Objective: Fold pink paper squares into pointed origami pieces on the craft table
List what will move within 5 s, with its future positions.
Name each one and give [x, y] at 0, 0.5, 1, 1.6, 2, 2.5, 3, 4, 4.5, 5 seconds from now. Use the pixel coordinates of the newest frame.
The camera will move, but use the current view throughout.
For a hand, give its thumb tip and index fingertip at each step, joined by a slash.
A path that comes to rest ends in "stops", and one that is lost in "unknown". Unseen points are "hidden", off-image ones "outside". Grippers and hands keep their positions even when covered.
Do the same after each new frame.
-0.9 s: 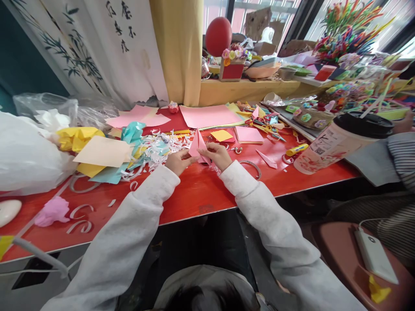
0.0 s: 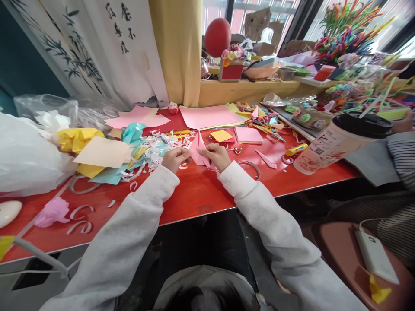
pink folded origami paper: [198, 149] [199, 149] [187, 146] [191, 156] [194, 155] [193, 154] [192, 156] [192, 159] stops
left hand: [193, 151]/[191, 159] [196, 152]/[196, 153] [187, 148]/[186, 148] [189, 150]/[189, 148] [184, 142]/[186, 140] [191, 155]/[187, 141] [192, 155]/[186, 141] [189, 151]/[187, 149] [192, 154]/[197, 149] [194, 154]/[194, 152]
right hand: [198, 149]/[212, 156] [199, 148]/[211, 156] [202, 150]/[194, 149] [196, 151]/[201, 152] [197, 151]/[202, 157] [197, 152]/[196, 150] [196, 151]/[194, 148] [194, 155]/[197, 156] stops

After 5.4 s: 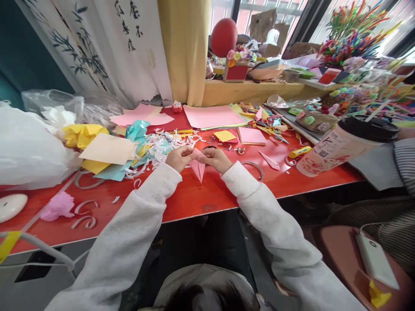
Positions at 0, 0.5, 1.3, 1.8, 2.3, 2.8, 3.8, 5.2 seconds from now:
pink folded origami paper: [198, 164] [195, 143] [198, 145] [198, 145] [197, 147] [194, 150] [194, 150] [200, 157]
left hand: [199, 154]/[198, 153] [191, 145]/[186, 146] [196, 148]/[191, 151] [199, 152]/[197, 151] [200, 153]/[197, 154] [198, 150]/[198, 151] [199, 151]/[198, 150] [192, 154]/[195, 147]
right hand: [197, 159]/[200, 159] [208, 140]/[204, 145] [199, 153]/[199, 151] [203, 147]/[201, 144] [201, 150]/[204, 154] [198, 154]/[203, 158] [202, 150]/[204, 153] [203, 155]/[199, 149]

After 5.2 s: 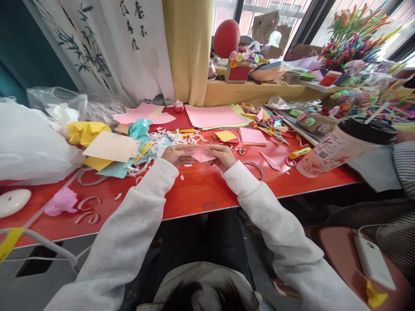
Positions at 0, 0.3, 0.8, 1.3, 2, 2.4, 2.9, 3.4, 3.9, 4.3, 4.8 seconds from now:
pink folded origami paper: [202, 155] [203, 156] [201, 158] [203, 160] [202, 163] [202, 163] [201, 162] [201, 161] [199, 163] stops
left hand: [194, 152]/[197, 146] [194, 154]/[199, 147] [193, 155]/[198, 150] [199, 156]/[200, 152] [198, 154]/[198, 154] [199, 152]/[195, 153] [195, 147]/[192, 152] [196, 147]/[194, 152] [198, 152]/[194, 156] stops
right hand: [205, 153]/[201, 147] [206, 153]/[201, 148] [203, 150]/[201, 152] [202, 154]/[201, 154] [200, 158]/[197, 160] [199, 158]/[198, 160] [199, 157]/[199, 159] [199, 156]/[197, 156] [198, 159]/[197, 163] [197, 159]/[197, 164] [195, 167]/[198, 170]

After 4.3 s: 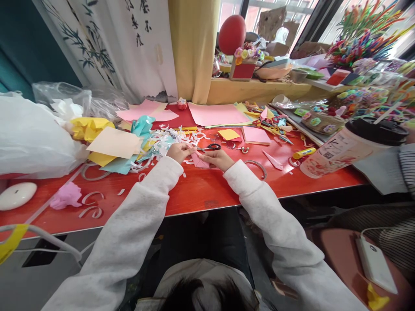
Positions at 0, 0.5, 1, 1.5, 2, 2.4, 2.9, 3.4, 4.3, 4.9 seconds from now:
pink folded origami paper: [200, 161] [199, 162] [208, 146] [205, 149] [201, 154] [199, 153] [200, 154] [200, 155] [197, 155] [198, 150]
left hand: [198, 149]/[195, 152] [198, 149]/[195, 153] [211, 157]/[204, 145] [205, 152]/[204, 148] [201, 154]/[205, 147] [197, 154]/[202, 145] [196, 155]/[201, 150] [198, 152]/[203, 148] [201, 152]/[198, 145] [200, 154]/[198, 142]
right hand: [200, 157]/[200, 162] [198, 165]/[200, 167] [208, 148]/[214, 150] [206, 151]/[207, 149] [207, 153]/[208, 149] [208, 151]/[204, 150] [208, 151]/[203, 153] [209, 154]/[205, 153] [202, 161]/[200, 163] [202, 159]/[199, 161]

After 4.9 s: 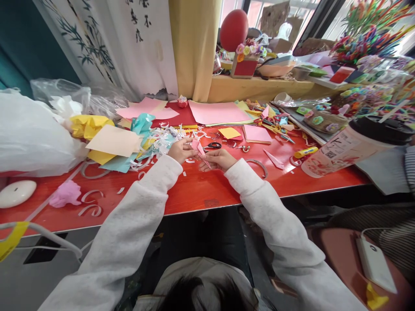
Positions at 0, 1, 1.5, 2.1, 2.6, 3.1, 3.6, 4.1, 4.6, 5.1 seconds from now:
pink folded origami paper: [198, 149] [197, 155] [195, 153] [193, 148] [207, 158] [208, 160] [209, 159] [203, 154] [209, 158] [205, 162]
left hand: [200, 153]/[198, 141] [200, 150]/[197, 151] [200, 150]/[196, 150] [196, 145]/[194, 145] [208, 162]/[205, 162] [201, 146]/[198, 143] [199, 148]/[200, 144] [195, 147]/[198, 144] [199, 153]/[201, 151] [197, 152]/[199, 154]
right hand: [202, 157]/[199, 159] [197, 161]/[196, 167] [199, 167]/[194, 167] [200, 161]/[197, 162] [205, 149]/[204, 151] [203, 152]/[202, 153] [203, 152]/[201, 155] [201, 153]/[198, 155] [204, 150]/[200, 156] [200, 157]/[199, 164]

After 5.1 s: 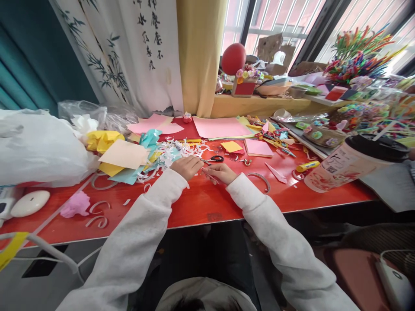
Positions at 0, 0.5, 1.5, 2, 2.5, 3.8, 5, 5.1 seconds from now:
pink folded origami paper: [208, 175] [210, 171] [208, 180] [212, 168] [207, 161] [203, 173] [210, 158] [210, 156]
right hand: [204, 170]/[203, 176] [207, 166]/[205, 171] [204, 174]/[200, 175] [210, 162]/[206, 163] [209, 163]/[205, 158] [203, 172]/[199, 173] [210, 162]/[210, 159] [212, 161]/[211, 155]

